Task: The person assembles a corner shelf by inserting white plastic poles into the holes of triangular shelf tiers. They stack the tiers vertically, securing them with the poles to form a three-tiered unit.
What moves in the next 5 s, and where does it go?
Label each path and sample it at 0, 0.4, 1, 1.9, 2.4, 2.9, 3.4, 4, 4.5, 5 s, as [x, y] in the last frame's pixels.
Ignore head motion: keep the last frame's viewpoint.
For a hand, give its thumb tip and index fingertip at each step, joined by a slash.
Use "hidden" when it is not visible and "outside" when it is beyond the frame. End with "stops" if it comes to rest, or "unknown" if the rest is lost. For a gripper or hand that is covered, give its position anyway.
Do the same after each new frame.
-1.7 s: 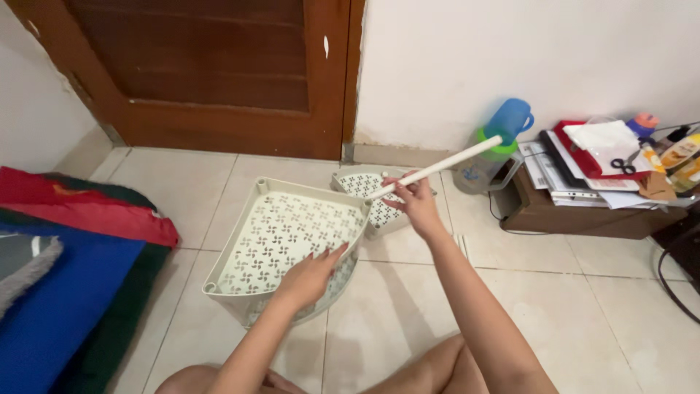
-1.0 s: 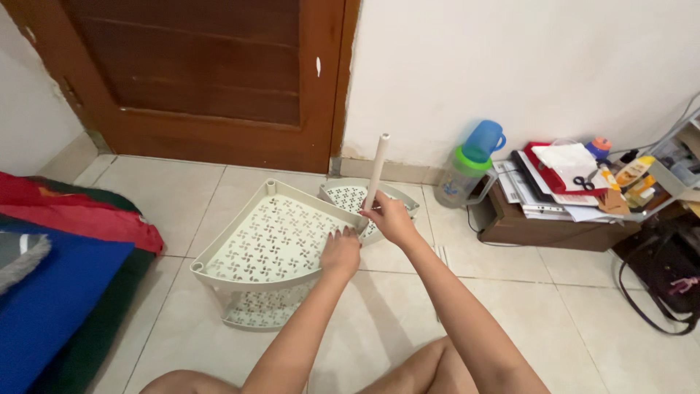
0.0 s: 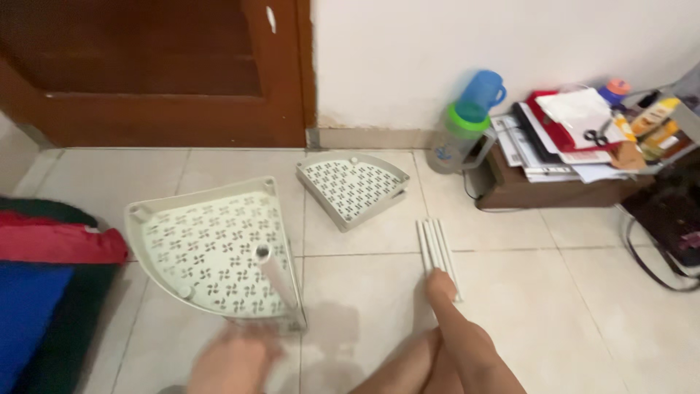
white two-tier corner shelf unit: [217, 252] [217, 252] [251, 242] [241, 244] [251, 243] [241, 235] [253, 237] stops
white plastic pole: [424, 250] [426, 261] [395, 193] [300, 242] [105, 287] stops
white plastic pole: [430, 247] [430, 247] [430, 247] [430, 247] [430, 247] [430, 247] [414, 247] [382, 215] [352, 224] [354, 200]
left hand: [274, 361]/[279, 342] [325, 226]/[299, 195] [311, 263]/[308, 245] [329, 273]/[315, 260] [307, 283]/[292, 272] [325, 256]/[310, 226] [312, 265]/[310, 248] [333, 283]/[321, 248] [335, 283]/[323, 252] [334, 277]/[319, 248]
right hand: [432, 274]/[433, 273] [425, 277]/[439, 271] [372, 220]/[372, 206] [312, 262]/[313, 247] [324, 283]/[329, 249] [437, 269]/[439, 267] [410, 255]/[406, 255] [348, 247]/[356, 228] [333, 265]/[340, 251] [363, 241]/[364, 223]

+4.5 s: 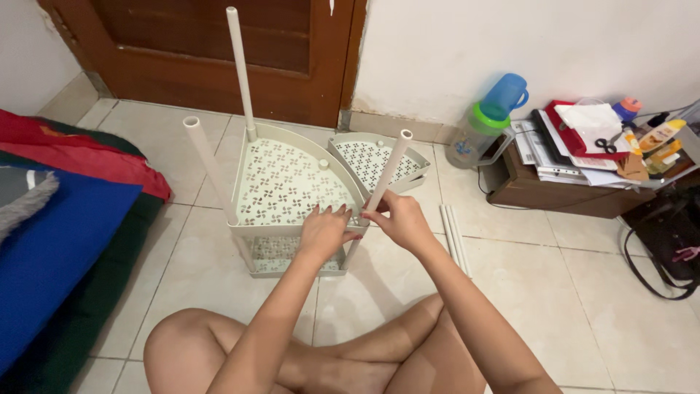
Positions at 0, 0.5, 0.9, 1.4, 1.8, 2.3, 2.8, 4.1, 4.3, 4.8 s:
white perforated triangular shelf tray: [374, 162] [374, 162] [374, 162] [370, 159] [431, 58] [281, 20] [245, 80] [262, 56] stops
white plastic pole: [211, 170] [211, 170] [211, 170] [211, 170] [255, 171] [295, 185] [290, 200] [319, 180] stops
white plastic pole: [387, 175] [391, 156] stops
left hand: [359, 237]/[350, 211] [358, 232]/[346, 207] [374, 218]/[354, 186] [305, 228]/[275, 198] [264, 189]/[274, 178] [305, 185]/[315, 182] [303, 187]/[313, 184] [326, 177]/[332, 175] [325, 177]/[331, 175] [330, 174]/[332, 170]
right hand: [364, 212]/[371, 202] [387, 202]/[389, 188] [384, 212]/[388, 204] [386, 199]/[386, 196] [442, 103]/[445, 96] [366, 87]/[375, 72] [335, 136]/[344, 120] [336, 154]/[327, 117] [334, 151]/[332, 119] [335, 158]/[322, 116]

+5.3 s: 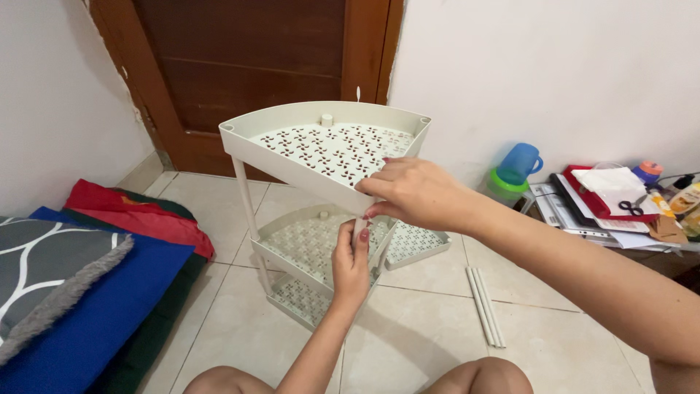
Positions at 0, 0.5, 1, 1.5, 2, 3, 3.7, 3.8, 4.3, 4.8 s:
white two-tier corner shelf unit: [315, 245] [315, 245] [336, 249] [323, 258] [324, 256] [322, 240] [337, 244] stops
white perforated triangular shelf tray: [326, 148] [329, 149] [324, 151] [333, 158] [331, 159] [310, 141] [356, 150] stops
white plastic pole: [245, 195] [245, 195] [245, 195] [245, 195] [245, 195] [245, 195] [400, 233] stops
white plastic pole: [359, 241] [358, 242] [303, 244] [273, 237] stops
white plastic pole: [411, 209] [411, 209] [411, 209] [413, 241] [399, 247] [299, 182] stops
left hand: [364, 231]/[365, 224] [364, 231]/[361, 224] [302, 230]/[295, 218] [425, 239]/[410, 220] [408, 242]/[407, 228] [264, 237]/[236, 225] [412, 227]/[413, 225] stops
right hand: [368, 220]/[366, 191] [369, 220]/[367, 195] [433, 167]/[419, 147] [429, 220]/[424, 202] [411, 230]/[408, 210] [397, 166]/[395, 148] [415, 199]/[417, 185] [411, 202]/[417, 191] [407, 206]/[414, 195] [401, 206]/[411, 197]

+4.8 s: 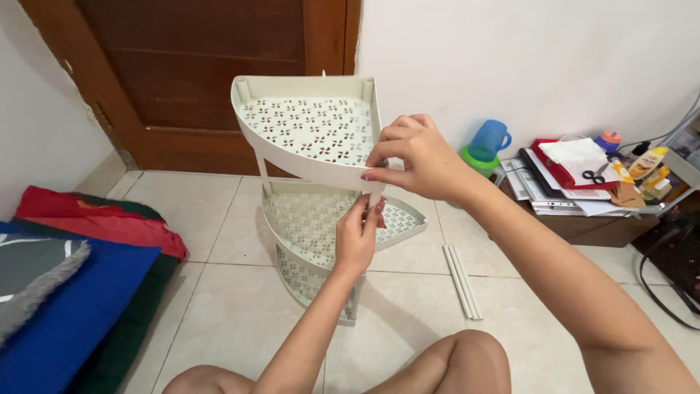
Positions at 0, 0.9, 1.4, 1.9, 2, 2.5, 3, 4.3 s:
white perforated triangular shelf tray: [313, 128] [295, 127] [292, 135] [285, 132] [284, 133] [288, 128] [282, 130] [296, 138]
white plastic pole: [372, 213] [308, 227] [242, 219] stops
white plastic pole: [230, 219] [230, 219] [369, 196] [368, 200] [368, 201] [367, 204] [363, 211] hidden
white plastic pole: [456, 282] [456, 282] [456, 282] [456, 282] [456, 282] [456, 282] [456, 282] [472, 274]
left hand: [379, 204]/[380, 201] [310, 216]/[313, 198] [275, 205]/[231, 190] [360, 151]/[369, 125] [357, 153]/[369, 127] [360, 153]/[372, 129] [366, 187]/[382, 123] [368, 167]/[366, 152]
right hand: [366, 182]/[375, 172] [393, 125]/[393, 91] [372, 180]/[370, 175] [365, 189]/[361, 180] [363, 190]/[361, 180] [363, 192]/[360, 183] [360, 192]/[359, 190] [466, 294]/[475, 287]

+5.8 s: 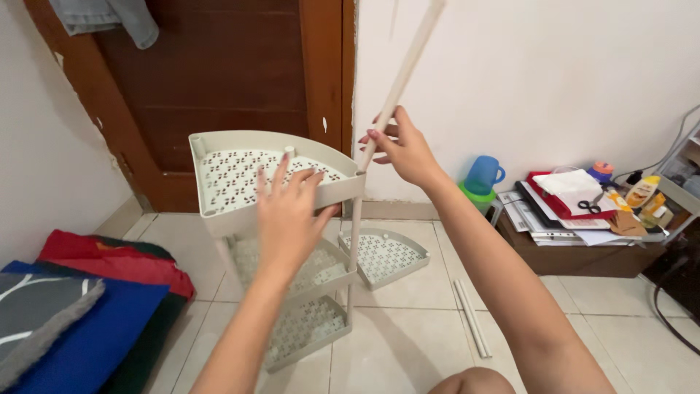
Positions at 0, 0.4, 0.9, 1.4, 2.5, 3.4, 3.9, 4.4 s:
white plastic pole: [400, 85] [375, 88] [365, 92] [373, 86] stops
white plastic pole: [468, 318] [468, 318] [468, 318] [468, 318] [468, 318] [447, 239] [392, 111] [120, 79]
white plastic pole: [475, 318] [475, 318] [475, 318] [475, 318] [469, 316] [467, 231] [431, 131] [238, 87]
left hand: [335, 211]/[318, 177] [342, 194]/[330, 175] [338, 202]/[325, 186] [375, 185]/[354, 167] [435, 340]/[429, 329] [457, 272]/[453, 247] [371, 189]/[367, 159] [151, 109]/[173, 108]
right hand: [373, 129]/[378, 121] [360, 138]/[359, 126] [347, 155]/[365, 145] [425, 228]/[429, 225] [461, 342]/[477, 336] [451, 258]/[448, 249] [420, 144]/[408, 141] [286, 107]/[290, 101]

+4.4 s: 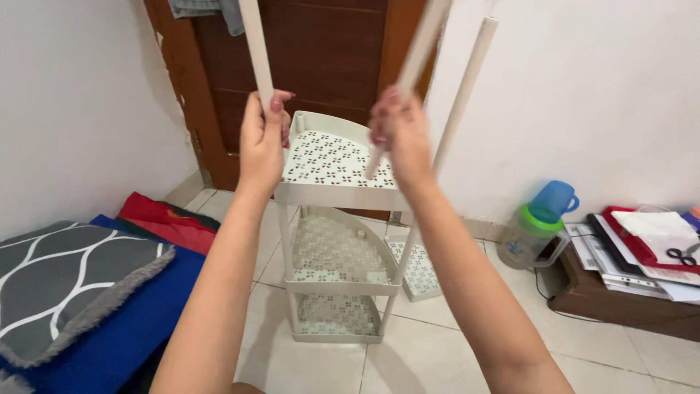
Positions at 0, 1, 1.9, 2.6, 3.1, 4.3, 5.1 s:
white two-tier corner shelf unit: [337, 254] [353, 284] stops
white perforated triangular shelf tray: [334, 161] [364, 191] [373, 189] [371, 194] [371, 193] [367, 191] [367, 189]
white plastic pole: [260, 71] [263, 79] [271, 69] [268, 73] [283, 76] [274, 81] [272, 82]
white plastic pole: [407, 82] [426, 205] [499, 130] [453, 124] [455, 125] [476, 129] [477, 125]
left hand: [276, 98]/[289, 99] [279, 105]/[289, 112] [284, 109]/[297, 116] [282, 112]/[295, 118] [289, 118]/[303, 126] [284, 122]/[297, 132] [295, 144]/[287, 151]
right hand: [384, 108]/[386, 104] [419, 224]/[438, 209] [499, 120]/[476, 152] [465, 140]/[454, 171] [465, 128]/[458, 164] [460, 142]/[455, 165] [396, 217]/[415, 215]

